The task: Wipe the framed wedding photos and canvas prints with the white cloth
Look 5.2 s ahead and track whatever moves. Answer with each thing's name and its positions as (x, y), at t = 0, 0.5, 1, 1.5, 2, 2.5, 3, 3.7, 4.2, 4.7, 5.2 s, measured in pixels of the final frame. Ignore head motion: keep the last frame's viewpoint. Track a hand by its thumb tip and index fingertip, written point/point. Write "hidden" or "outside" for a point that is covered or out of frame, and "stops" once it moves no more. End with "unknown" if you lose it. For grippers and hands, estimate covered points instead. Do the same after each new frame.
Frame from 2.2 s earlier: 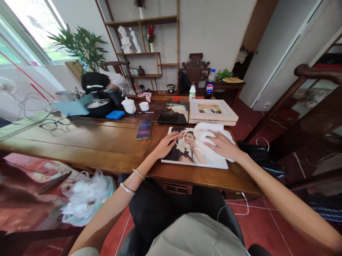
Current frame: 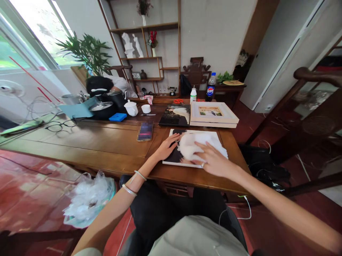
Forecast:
white cloth: (200, 146) (197, 152) (193, 143) (203, 153) (182, 130) (215, 138) (206, 141) (214, 144) (208, 160) (206, 131) (202, 147)
right hand: (199, 161)/(189, 158) (185, 168)/(184, 168) (185, 158)/(179, 152) (203, 168)/(192, 165) (174, 131)/(173, 128) (211, 148)/(207, 144) (202, 150)/(194, 147) (211, 154)/(206, 153) (213, 177)/(199, 175) (200, 140)/(197, 138) (204, 161)/(194, 159)

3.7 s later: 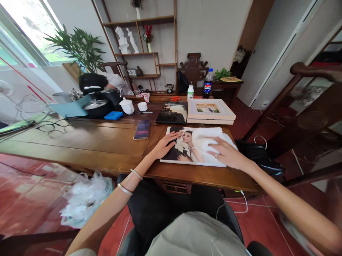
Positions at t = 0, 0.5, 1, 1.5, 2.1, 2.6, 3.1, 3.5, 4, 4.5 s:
white cloth: (211, 141) (206, 157) (203, 128) (199, 144) (200, 151) (198, 127) (193, 151) (184, 148) (204, 140) (182, 128)
right hand: (209, 151)/(204, 150) (210, 174)/(196, 172) (198, 138)/(194, 135) (202, 158)/(191, 156) (204, 170)/(190, 169) (196, 136)/(188, 134) (190, 172)/(181, 166) (177, 167)/(171, 162) (199, 147)/(192, 145) (176, 130)/(174, 128)

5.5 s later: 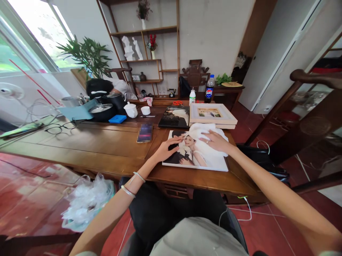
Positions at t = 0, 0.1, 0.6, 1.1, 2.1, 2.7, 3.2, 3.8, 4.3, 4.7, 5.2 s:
white cloth: (206, 134) (206, 134) (201, 155) (205, 139) (203, 144) (202, 136) (191, 156) (209, 134) (203, 161) (206, 133) (201, 156)
left hand: (180, 148)/(184, 142) (180, 148)/(184, 142) (180, 148)/(184, 141) (180, 147)/(184, 141) (180, 147)/(184, 141) (180, 147)/(184, 141) (176, 141)/(180, 135) (179, 146)/(184, 140) stops
right hand: (200, 140)/(197, 137) (200, 141)/(197, 137) (203, 172)/(195, 169) (200, 146)/(196, 143) (198, 151)/(193, 149) (196, 143)/(192, 141) (193, 176)/(182, 174) (201, 143)/(199, 140) (206, 179)/(200, 178) (200, 140)/(197, 138) (204, 174)/(195, 173)

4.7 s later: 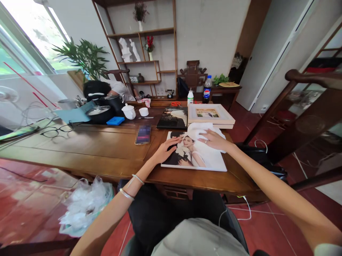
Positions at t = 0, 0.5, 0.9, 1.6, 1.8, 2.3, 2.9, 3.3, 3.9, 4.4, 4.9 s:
white cloth: (204, 134) (200, 157) (203, 139) (197, 143) (182, 154) (209, 141) (201, 160) (184, 132) (209, 138) (203, 143) (197, 155)
left hand: (177, 147)/(182, 141) (177, 147)/(182, 141) (177, 147)/(182, 141) (176, 143)/(181, 139) (174, 140)/(179, 137) (179, 149)/(183, 142) (180, 150)/(182, 143) (179, 150)/(181, 144) (179, 150)/(182, 141) (179, 150)/(182, 141) (177, 148)/(179, 137)
right hand: (199, 140)/(196, 139) (203, 175)/(194, 174) (199, 148)/(194, 146) (191, 153)/(185, 151) (181, 173)/(174, 169) (205, 151)/(200, 148) (204, 177)/(196, 175) (177, 136)/(175, 134) (202, 141)/(199, 139) (198, 150)/(194, 148) (195, 171)/(187, 169)

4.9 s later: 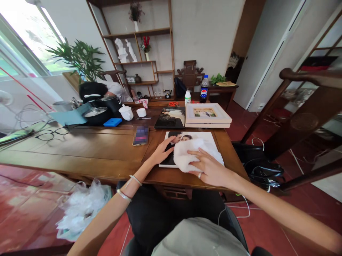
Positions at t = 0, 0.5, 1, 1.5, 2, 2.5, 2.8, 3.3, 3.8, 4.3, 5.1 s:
white cloth: (195, 154) (186, 161) (204, 135) (204, 149) (202, 152) (199, 132) (201, 148) (198, 134) (197, 158) (197, 135) (197, 133)
right hand: (193, 170)/(185, 168) (195, 178)/(186, 176) (198, 148)/(197, 147) (201, 160)/(197, 161) (205, 167)/(195, 166) (196, 143)/(191, 141) (205, 166)/(193, 163) (195, 143)/(189, 142) (201, 177)/(193, 173) (196, 146)/(191, 144) (196, 140)/(192, 138)

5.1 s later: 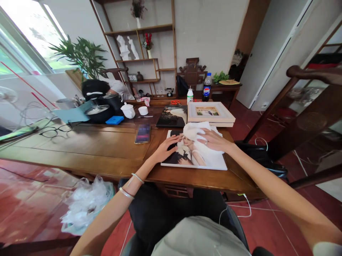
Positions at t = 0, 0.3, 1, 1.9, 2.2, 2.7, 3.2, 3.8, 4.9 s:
white cloth: (200, 132) (199, 156) (201, 139) (200, 141) (199, 160) (199, 131) (197, 160) (198, 145) (204, 143)
right hand: (198, 140)/(194, 138) (206, 173)/(201, 172) (200, 151)/(196, 149) (199, 153)/(195, 152) (205, 181)/(198, 179) (196, 139)/(192, 136) (203, 180)/(195, 178) (194, 159)/(186, 157) (200, 150)/(196, 146)

